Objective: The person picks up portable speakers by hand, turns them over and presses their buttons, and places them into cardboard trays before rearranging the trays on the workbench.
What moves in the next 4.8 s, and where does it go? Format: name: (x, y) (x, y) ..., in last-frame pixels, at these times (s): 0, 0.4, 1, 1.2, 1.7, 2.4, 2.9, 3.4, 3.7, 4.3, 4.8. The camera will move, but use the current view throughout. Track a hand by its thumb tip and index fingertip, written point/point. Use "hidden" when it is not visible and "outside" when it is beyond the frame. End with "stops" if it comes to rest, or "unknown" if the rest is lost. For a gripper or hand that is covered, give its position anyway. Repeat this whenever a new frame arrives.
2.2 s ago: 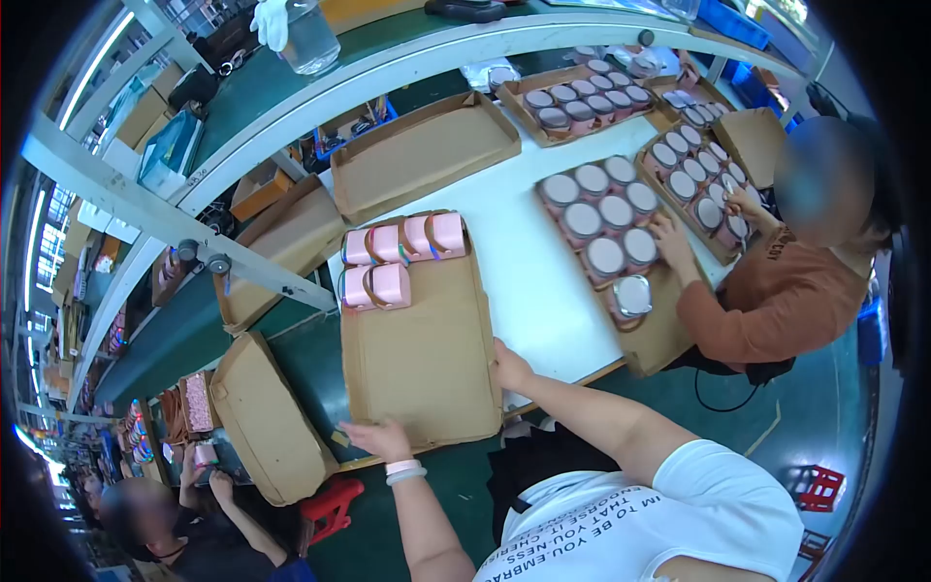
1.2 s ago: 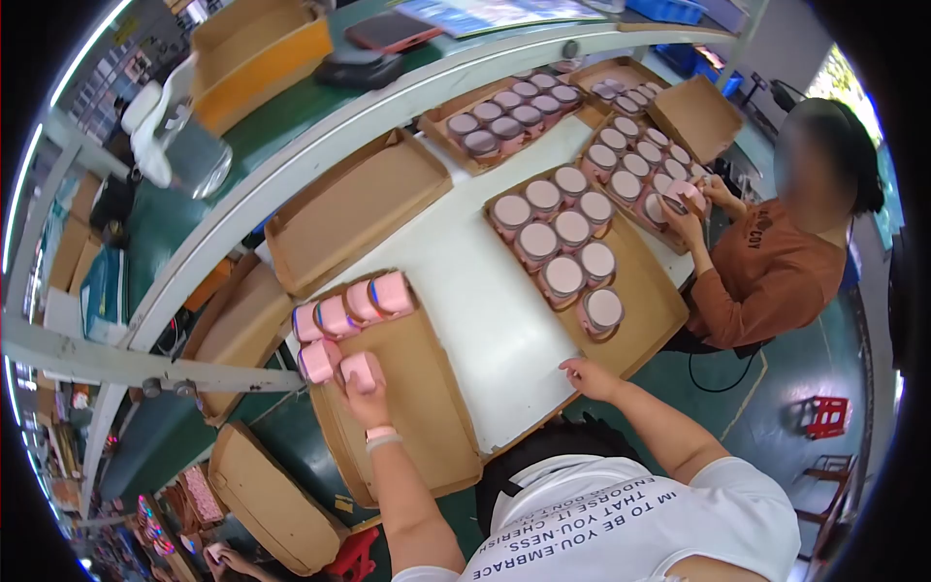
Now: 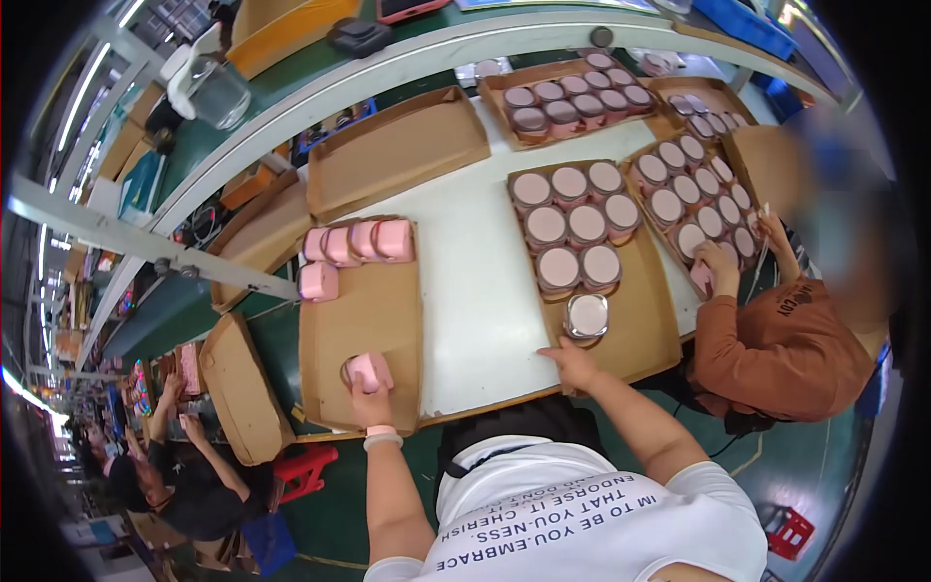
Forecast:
pink portable speaker with brown strap: (367, 374) (376, 354) (350, 312) (357, 291) (369, 275) (376, 343) (427, 321) (465, 335) (487, 341) (780, 216) (649, 208)
left hand: (382, 382)/(358, 373) (378, 368)/(367, 347) (354, 329)/(322, 317) (363, 311)/(320, 293) (380, 284)/(352, 257) (381, 338)/(357, 329) (386, 336)/(417, 314) (486, 368)/(433, 326) (504, 392)/(473, 347) (391, 376)/(352, 355) (327, 281)/(295, 265)
right hand: (566, 379)/(542, 352) (549, 333)/(538, 314) (592, 375)/(590, 356) (592, 378)/(588, 358) (590, 382)/(587, 360) (576, 383)/(573, 360) (517, 363)/(507, 330) (496, 366)/(516, 296) (500, 349)/(500, 296) (760, 200)/(796, 197) (649, 237)/(712, 188)

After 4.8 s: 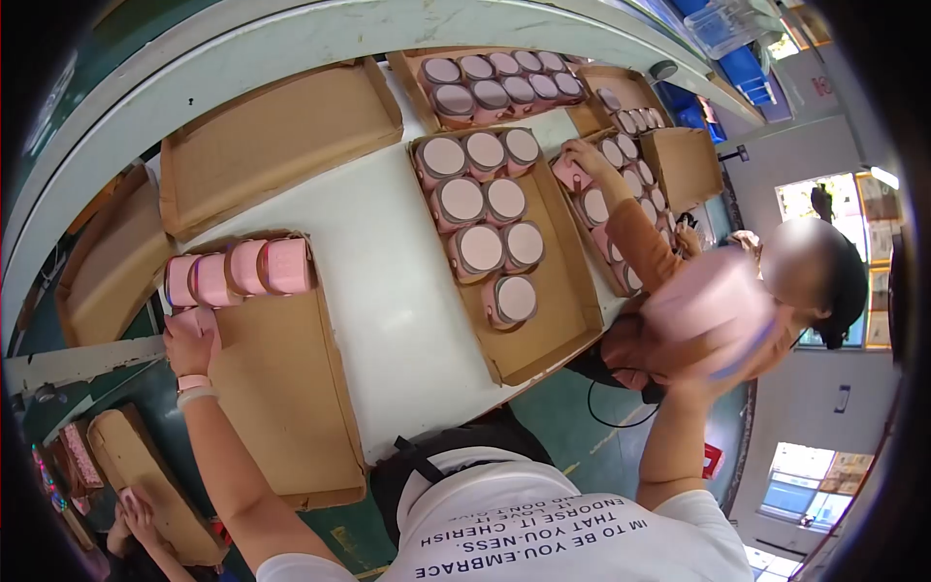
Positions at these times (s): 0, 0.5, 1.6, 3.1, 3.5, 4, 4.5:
pink portable speaker with brown strap: (707, 316) (793, 330) (547, 215) hidden hidden hidden hidden
pink portable speaker with brown strap: (193, 326) (302, 404) (405, 399) (481, 385) (469, 383) (783, 316) (814, 349)
pink portable speaker with brown strap: (182, 279) (182, 279) (182, 279) (187, 282) (226, 370) (260, 433) (273, 425)
left hand: (204, 327)/(160, 315) (312, 424)/(298, 389) (380, 417)/(399, 375) (174, 290)/(163, 283) (207, 386)/(205, 376) (265, 445)/(242, 431) (282, 441)/(253, 427)
right hand: (705, 347)/(763, 312) (798, 358)/(829, 319) (551, 231)/(540, 189) (481, 413)/(488, 357) (480, 408)/(465, 375) (746, 304)/(822, 336) (803, 331)/(835, 361)

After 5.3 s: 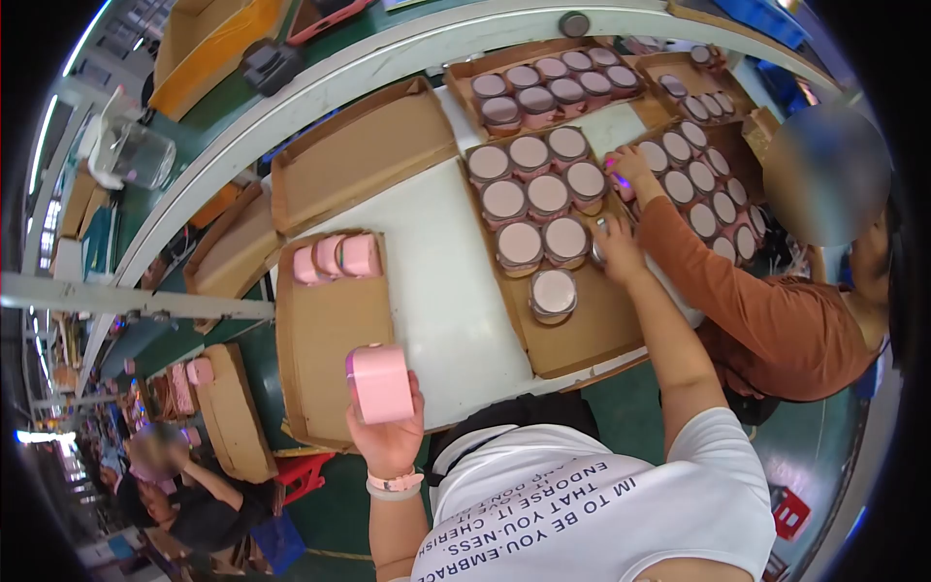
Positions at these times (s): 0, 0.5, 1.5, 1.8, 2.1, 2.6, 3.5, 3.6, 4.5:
pink portable speaker with brown strap: (605, 244) (607, 226) stops
pink portable speaker with brown strap: (380, 383) (408, 370) (545, 349) (513, 346) (661, 255) (843, 388) (585, 277) stops
pink portable speaker with brown strap: (307, 263) (307, 263) (308, 266) (327, 337) (347, 375) (336, 359) (380, 391) (381, 390) (455, 384)
left hand: (349, 393)/(380, 361) (432, 401)/(400, 378) (310, 282)/(300, 275) (326, 353)/(320, 345) (334, 376)/(325, 361) (360, 355)/(322, 350) (348, 401)/(371, 372) (348, 402)/(370, 372) (432, 360)/(424, 332)
right hand: (610, 258)/(595, 224) (421, 375)/(416, 324) (538, 359)/(558, 320) (493, 366)/(514, 314) (594, 287)/(707, 273) (833, 506)/(871, 440) (559, 311)/(545, 272) (551, 311)/(536, 271) (457, 403)/(458, 340)

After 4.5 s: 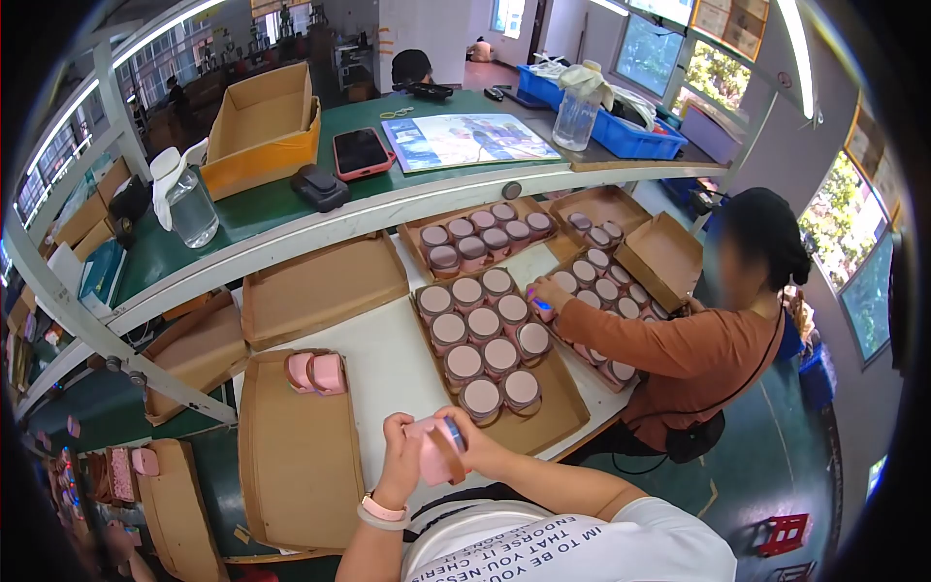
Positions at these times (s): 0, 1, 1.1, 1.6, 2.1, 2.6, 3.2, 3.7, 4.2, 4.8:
shallow cardboard tray: (300, 451) (300, 451) (300, 451) (300, 451) (300, 452) (301, 452) (323, 419) (324, 421) (320, 434) (316, 436)
pink portable speaker with brown strap: (438, 448) (503, 409) (619, 350) (507, 440) (554, 409) (546, 423) (503, 444) (497, 442) (516, 414) (516, 414)
left hand: (414, 437)/(405, 416) (319, 491)/(311, 483) (318, 494)/(309, 485) (323, 497)/(313, 487) (290, 542)/(258, 548) (304, 543)/(294, 544) (348, 509)/(341, 506) (321, 519)/(298, 515) outside outside
right hand: (443, 461)/(437, 415) (549, 429)/(559, 379) (629, 376)/(629, 342) (519, 453)/(498, 416) (555, 419)/(552, 383) (556, 431)/(534, 400) (509, 463)/(484, 431) (493, 453)/(485, 419) (440, 472)/(430, 438) (417, 496)/(412, 482)

